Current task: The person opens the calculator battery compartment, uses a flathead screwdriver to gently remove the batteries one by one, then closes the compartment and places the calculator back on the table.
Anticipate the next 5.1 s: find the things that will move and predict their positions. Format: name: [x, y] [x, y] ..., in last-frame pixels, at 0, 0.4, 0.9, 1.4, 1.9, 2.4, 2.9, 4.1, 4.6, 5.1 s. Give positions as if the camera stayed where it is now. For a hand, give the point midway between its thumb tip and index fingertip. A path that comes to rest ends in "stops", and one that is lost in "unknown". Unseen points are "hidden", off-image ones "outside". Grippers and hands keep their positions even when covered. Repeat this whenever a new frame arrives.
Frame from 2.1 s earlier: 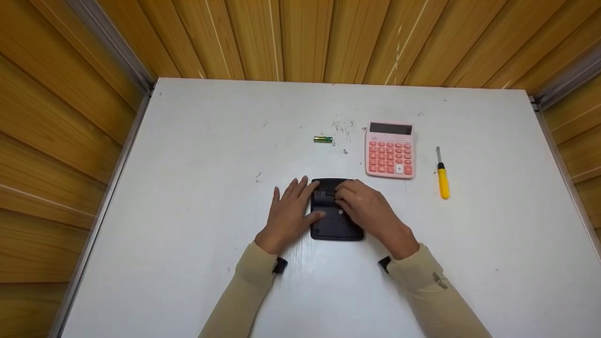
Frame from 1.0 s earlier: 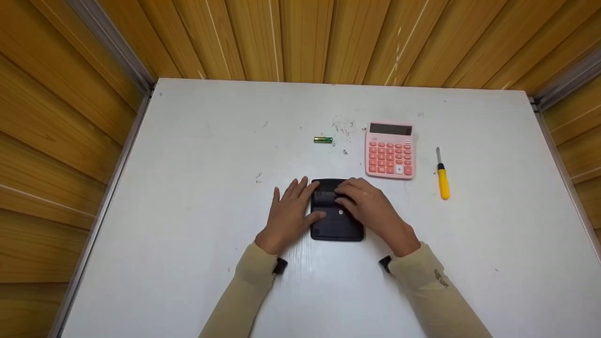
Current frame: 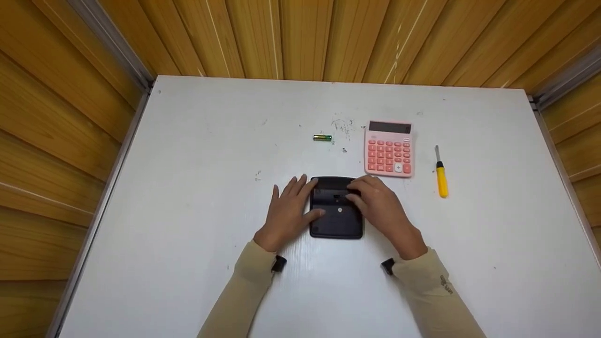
black calculator: [336, 207] [336, 207] [336, 207] [339, 206] [343, 207] [347, 206] [351, 205] [353, 206] [342, 207] [331, 208]
left hand: [325, 197] [320, 204] [322, 202] [330, 196] [335, 199] [345, 204] [348, 206] [338, 208] [327, 207] [309, 205]
right hand: [352, 195] [356, 198] [356, 198] [354, 198] [357, 198] [356, 197] [361, 192] [376, 202] [368, 204] [364, 209]

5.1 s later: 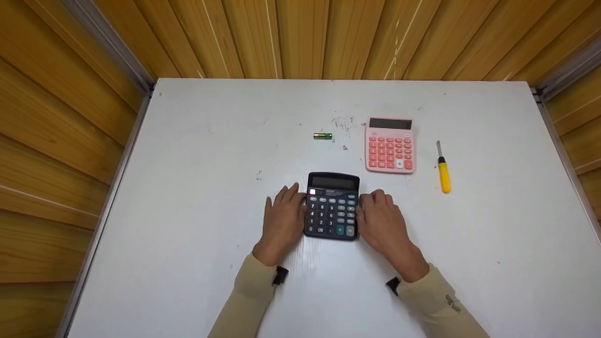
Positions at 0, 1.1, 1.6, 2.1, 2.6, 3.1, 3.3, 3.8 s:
black calculator: [332, 206] [292, 187] [266, 167] [256, 147] [249, 138] stops
left hand: [311, 203] [271, 188] [246, 168] [236, 148] [229, 139] [228, 137] [228, 137] [234, 133]
right hand: [366, 206] [323, 187] [298, 167] [287, 148] [279, 139] [279, 137] [279, 136] [284, 137]

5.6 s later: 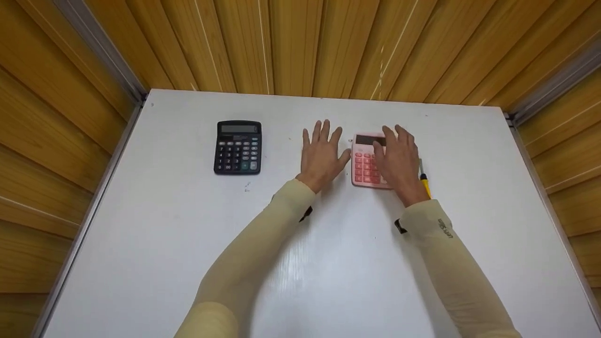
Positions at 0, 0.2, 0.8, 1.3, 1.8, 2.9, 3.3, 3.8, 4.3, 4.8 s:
pink calculator: [376, 161] [376, 161] [377, 161] [374, 160] [373, 162] [372, 163] [370, 168] [364, 179] [352, 188] [334, 198]
left hand: [350, 141] [355, 146] [360, 154] [359, 158] [354, 160] [355, 159] [352, 165] [346, 176] [332, 185] [315, 195]
right hand: [384, 137] [390, 141] [394, 143] [400, 148] [401, 153] [399, 156] [397, 162] [392, 176] [380, 186] [363, 199]

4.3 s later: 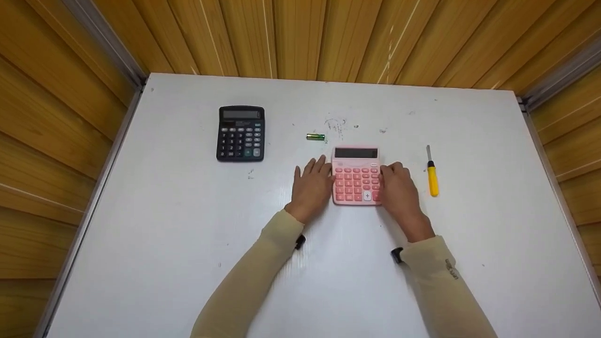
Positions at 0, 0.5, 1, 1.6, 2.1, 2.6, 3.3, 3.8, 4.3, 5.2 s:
pink calculator: [357, 176] [339, 186] [328, 192] [326, 194] [321, 197] [321, 197] [322, 196] [323, 192] [327, 190] [331, 188]
left hand: [337, 173] [320, 182] unknown
right hand: [386, 174] [369, 187] [357, 192] [354, 196] [350, 198] [349, 198] [350, 195] [338, 198] [342, 196] [336, 190]

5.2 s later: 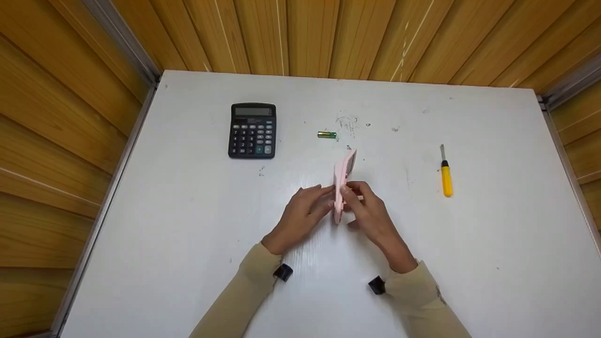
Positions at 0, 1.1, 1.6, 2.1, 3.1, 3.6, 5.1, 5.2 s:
pink calculator: [342, 186] [350, 193] [345, 196] stops
left hand: [340, 197] [339, 202] [332, 200] [329, 202] [328, 196] [328, 197] [333, 191] [334, 192]
right hand: [347, 188] [366, 188] [368, 194] [366, 196] [367, 197] [367, 190] [347, 191] [347, 191]

